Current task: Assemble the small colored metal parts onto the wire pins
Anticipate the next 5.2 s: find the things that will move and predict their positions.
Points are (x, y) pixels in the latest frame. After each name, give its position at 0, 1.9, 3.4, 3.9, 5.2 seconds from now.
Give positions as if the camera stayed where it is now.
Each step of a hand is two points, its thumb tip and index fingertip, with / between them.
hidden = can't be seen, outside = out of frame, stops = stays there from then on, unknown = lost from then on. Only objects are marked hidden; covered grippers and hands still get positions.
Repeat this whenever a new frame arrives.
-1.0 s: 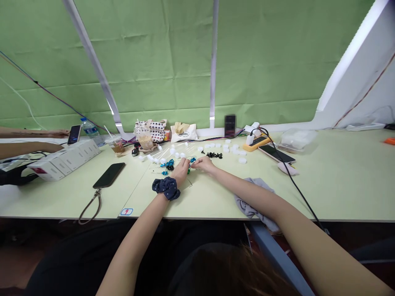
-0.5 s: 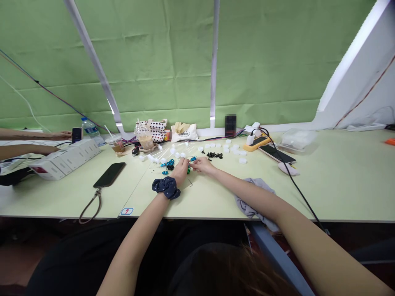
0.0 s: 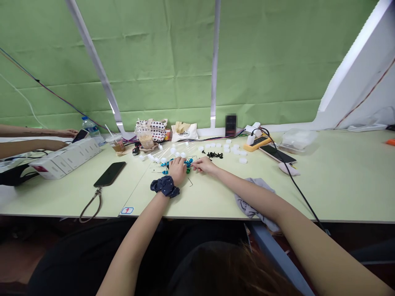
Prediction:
teal metal part on wire pin: (188, 164) (169, 163) hidden hidden hidden
small black metal part: hidden (202, 154) (188, 164) (188, 161) (191, 162)
left hand: (186, 165)/(188, 161) (170, 164)/(170, 162) (185, 162)/(186, 160) (186, 163)/(188, 160) (188, 165)/(191, 161)
right hand: (191, 165)/(191, 167) (203, 153)/(201, 151) (190, 165)/(190, 166) (190, 166)/(189, 167) (191, 167)/(193, 167)

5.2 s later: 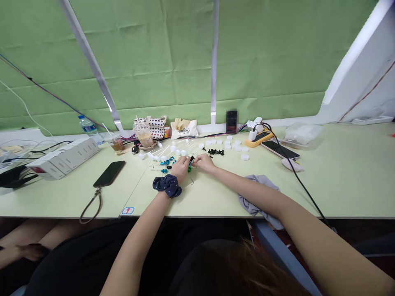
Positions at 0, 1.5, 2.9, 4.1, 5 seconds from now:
left hand: (188, 163)/(191, 159) (188, 161)/(190, 158) (169, 160)/(168, 159) (181, 159)/(181, 160) (185, 160)/(185, 161)

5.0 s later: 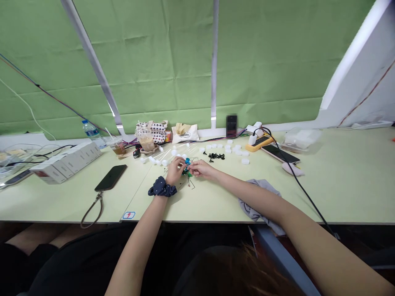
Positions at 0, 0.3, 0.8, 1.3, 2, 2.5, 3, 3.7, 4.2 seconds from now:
green metal part on wire pin: (189, 175) (189, 175) (193, 174) (197, 173) stops
left hand: (186, 164)/(186, 165) (185, 163)/(186, 164) (186, 164)/(187, 165) (187, 163)/(188, 164) (188, 164)/(191, 164) (187, 163)/(190, 163) (187, 166)/(193, 160) (188, 167)/(191, 164) (186, 166)/(189, 163)
right hand: (188, 167)/(189, 170) (188, 167)/(188, 169) (190, 166)/(191, 173) (188, 168)/(192, 168) (188, 166)/(195, 168) (189, 165)/(192, 169) (189, 170)/(191, 171) (190, 170)/(194, 169) (191, 169)/(196, 167)

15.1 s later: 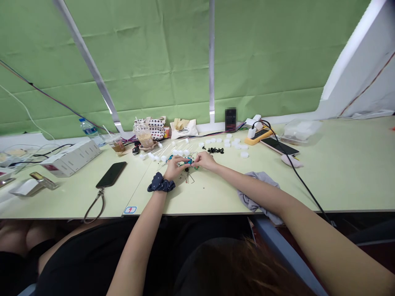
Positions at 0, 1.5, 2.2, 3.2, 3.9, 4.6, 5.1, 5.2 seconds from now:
black metal part on wire pin: hidden hidden (178, 155) (185, 162) stops
left hand: (191, 165)/(190, 161) (188, 167)/(184, 162) (177, 155)/(179, 151) (187, 167)/(187, 159) (188, 169)/(187, 159) stops

